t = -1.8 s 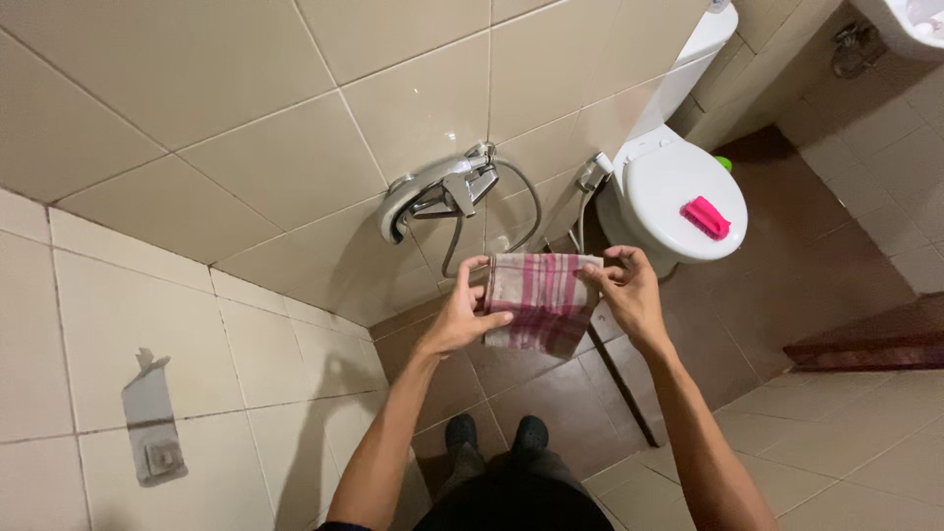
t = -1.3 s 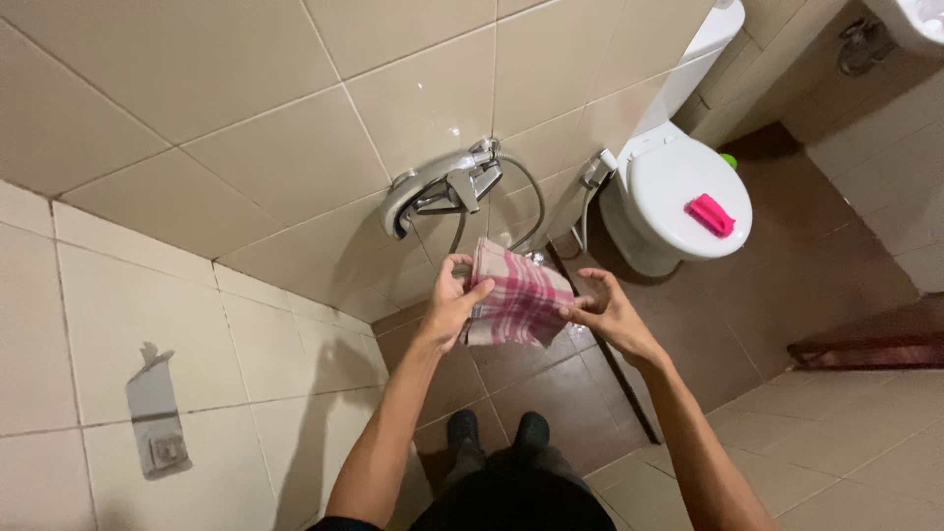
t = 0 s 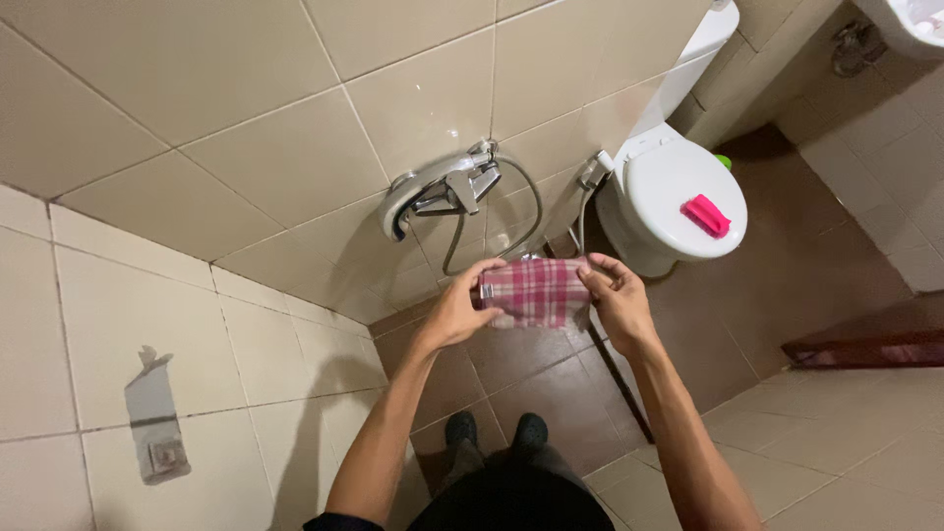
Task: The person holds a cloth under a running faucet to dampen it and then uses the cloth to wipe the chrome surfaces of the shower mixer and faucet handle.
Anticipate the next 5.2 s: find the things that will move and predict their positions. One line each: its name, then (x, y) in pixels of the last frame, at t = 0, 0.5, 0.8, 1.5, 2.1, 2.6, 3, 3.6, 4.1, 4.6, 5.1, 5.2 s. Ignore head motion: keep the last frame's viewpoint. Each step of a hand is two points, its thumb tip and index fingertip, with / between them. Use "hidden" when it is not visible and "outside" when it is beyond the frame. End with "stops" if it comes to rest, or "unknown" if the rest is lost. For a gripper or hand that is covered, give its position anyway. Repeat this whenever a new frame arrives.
pink plaid cloth: (534, 292) (530, 280) (530, 276) (534, 276) (533, 294) (528, 298) (524, 288) (512, 288) (513, 279) (515, 278) (518, 295) (517, 296)
left hand: (502, 319)/(502, 266) (507, 323)/(503, 255) (505, 318)/(500, 248) (485, 287)/(493, 257) (523, 299)/(528, 276) (506, 292)/(505, 277) (527, 302)/(514, 273) (491, 282)/(479, 271) (510, 282)/(498, 270) (503, 281)/(498, 276) (474, 283)/(461, 248) (479, 288)/(472, 247)
right hand: (584, 271)/(589, 255) (568, 292)/(597, 233) (572, 290)/(595, 236) (573, 295)/(592, 250) (542, 303)/(537, 278) (560, 282)/(564, 266) (544, 289)/(540, 277) (562, 286)/(555, 275) (528, 300)/(531, 273) (529, 302)/(538, 272) (578, 280)/(574, 269) (572, 284)/(582, 259)

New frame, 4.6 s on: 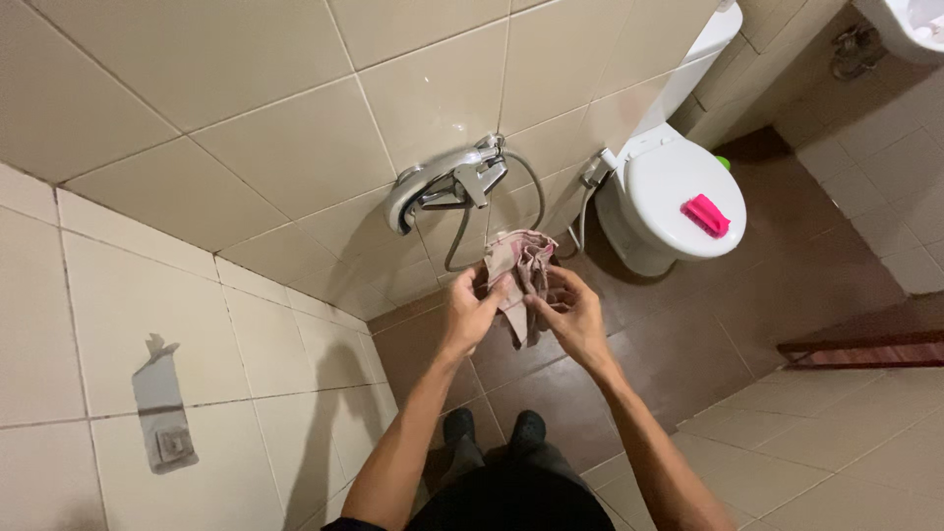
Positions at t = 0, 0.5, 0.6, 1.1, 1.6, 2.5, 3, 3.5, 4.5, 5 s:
pink plaid cloth: (519, 277) (521, 295) (521, 296) (522, 296) (524, 302) (526, 305) (520, 309) (533, 316) (527, 305) (510, 297)
left hand: (506, 281)/(502, 275) (478, 282)/(464, 247) (483, 287)/(476, 247) (481, 288)/(469, 266) (487, 300)/(483, 276) (478, 290)/(476, 286) (463, 277)/(462, 271) (474, 284)/(483, 287) (502, 295)/(506, 285) (501, 299)/(488, 280)
right hand: (533, 302)/(542, 272) (582, 280)/(577, 269) (576, 283)/(586, 259) (583, 276)/(585, 267) (578, 283)/(579, 258) (592, 278)/(596, 271) (585, 277)/(576, 276) (589, 291)/(587, 291) (538, 310)/(534, 282) (512, 331)/(502, 301)

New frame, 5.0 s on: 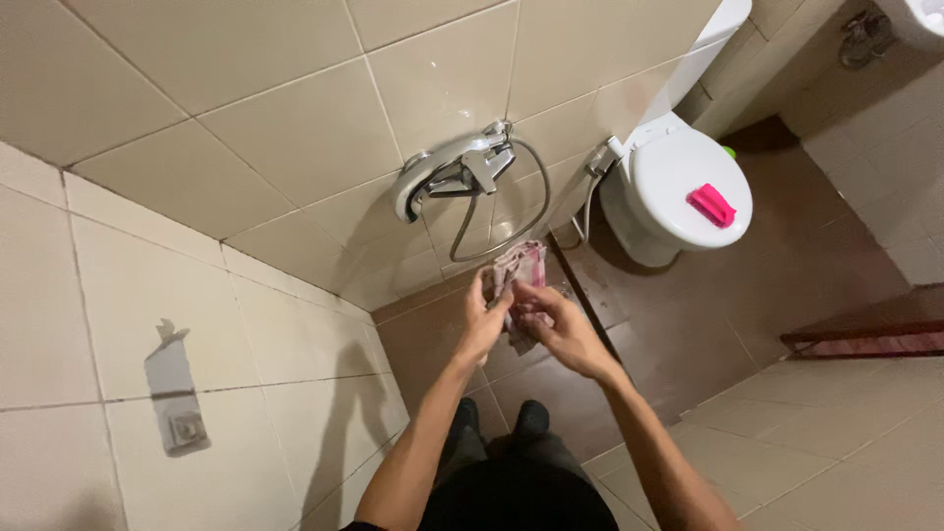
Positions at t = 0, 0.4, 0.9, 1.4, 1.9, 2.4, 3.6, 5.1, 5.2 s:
pink plaid cloth: (522, 283) (505, 281) (498, 296) (502, 267) (493, 192) (499, 190) (491, 190) (492, 206) (491, 209)
left hand: (512, 286)/(499, 266) (471, 280)/(476, 268) (454, 301)/(448, 280) (456, 293)/(438, 253) (460, 217)/(436, 184) (466, 237)/(474, 178) (467, 221)/(471, 173) (468, 245)/(470, 194) (469, 246)/(470, 194)
right hand: (524, 317)/(515, 287) (524, 317)/(539, 288) (527, 317)/(529, 294) (544, 278)/(556, 250) (533, 185)/(539, 163) (517, 206)/(513, 134) (520, 196)/(494, 157) (524, 208)/(493, 173) (527, 213)/(493, 175)

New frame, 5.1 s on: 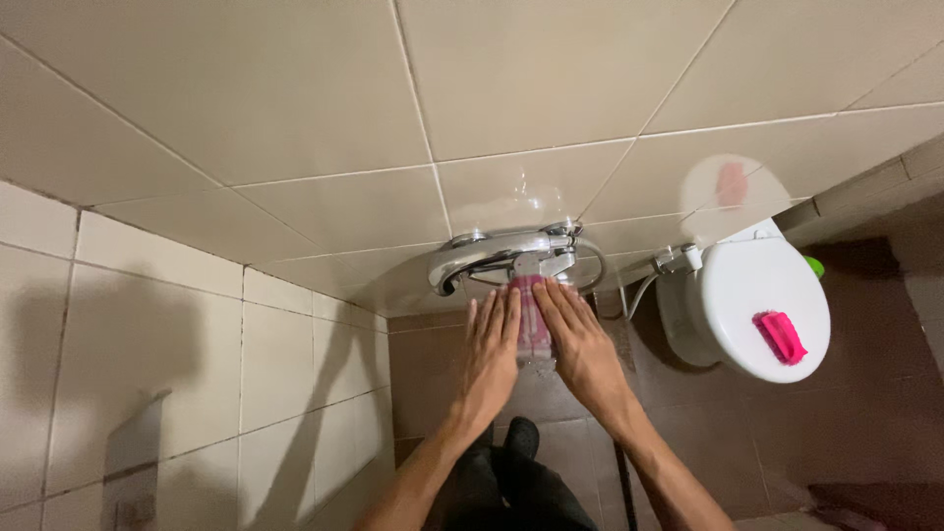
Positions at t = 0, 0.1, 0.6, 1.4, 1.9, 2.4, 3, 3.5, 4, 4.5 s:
pink plaid cloth: (531, 316) (529, 320) (527, 286) (524, 330) (534, 298) (531, 284) (532, 315) (530, 284) (530, 305) (527, 300)
left hand: (495, 343)/(511, 293) (496, 346)/(511, 295) (494, 315)/(508, 264) (500, 362)/(507, 311) (502, 313)/(513, 269) (504, 301)/(511, 260) (506, 336)/(515, 284) (504, 300)/(509, 253) (504, 331)/(510, 280) (506, 316)/(508, 268)
right hand: (565, 331)/(543, 287) (567, 339)/(541, 292) (557, 293)/(533, 256) (565, 350)/(520, 304) (562, 308)/(536, 264) (562, 295)/(535, 252) (560, 333)/(537, 281) (553, 284)/(530, 247) (561, 327)/(535, 279) (556, 318)/(533, 271)

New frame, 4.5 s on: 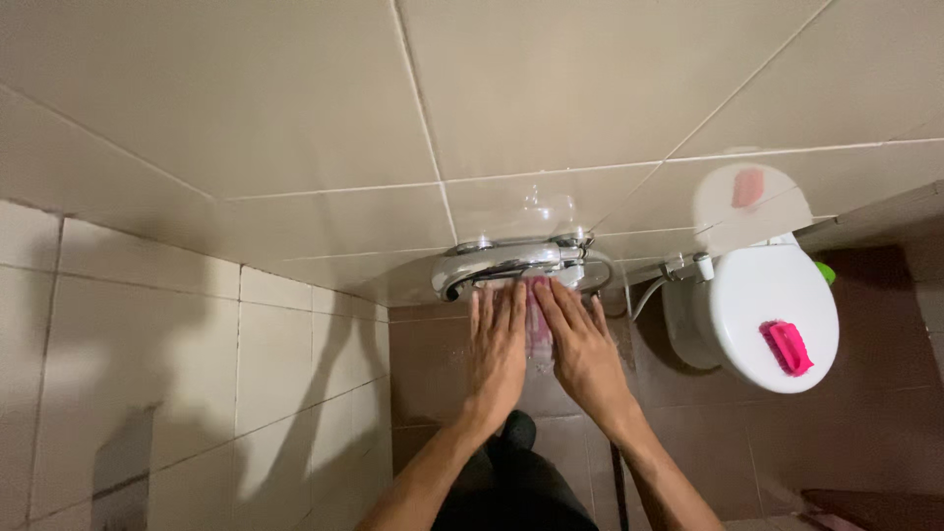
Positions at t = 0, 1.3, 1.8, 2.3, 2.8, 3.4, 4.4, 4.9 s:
pink plaid cloth: (535, 316) (539, 297) (535, 301) (534, 342) (534, 307) (535, 322) (559, 386) (596, 354)
left hand: (512, 330)/(517, 282) (510, 311)/(517, 265) (501, 333)/(512, 280) (504, 363)/(516, 311) (507, 314)/(520, 269) (508, 335)/(524, 287) (519, 402)/(547, 359) (561, 374)/(585, 337)
right hand: (565, 337)/(544, 287) (569, 315)/(542, 267) (577, 319)/(537, 271) (581, 364)/(540, 312) (562, 333)/(542, 274) (556, 353)/(546, 296) (598, 413)/(566, 364) (626, 373)/(608, 335)

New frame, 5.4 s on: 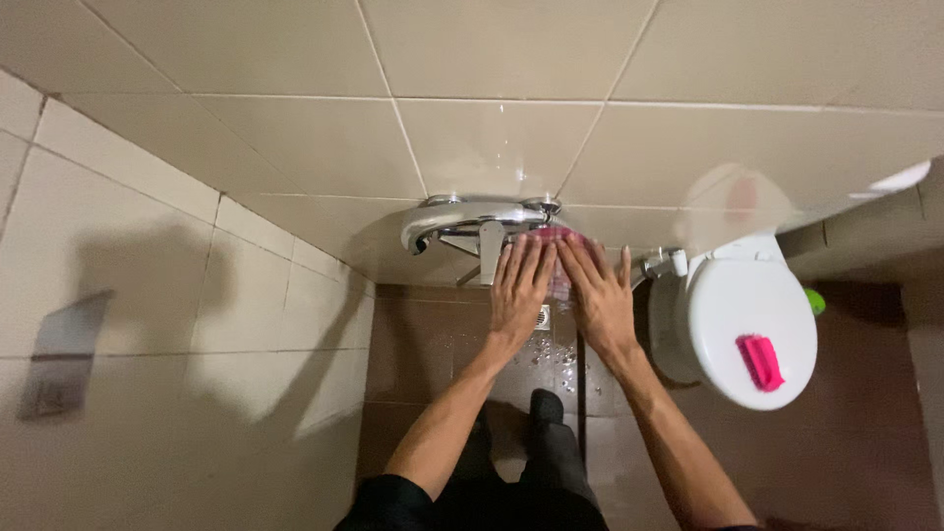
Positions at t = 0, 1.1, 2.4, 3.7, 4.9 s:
pink plaid cloth: (558, 263) (544, 254) (564, 250) (560, 242) (547, 248)
left hand: (529, 274)/(549, 246) (530, 274)/(520, 235) (537, 266)/(542, 230) (541, 270)/(543, 225) (523, 273)/(517, 235)
right hand: (575, 281)/(560, 241) (571, 272)/(549, 239) (602, 260)/(567, 231) (587, 260)/(563, 227) (566, 255)/(546, 234)

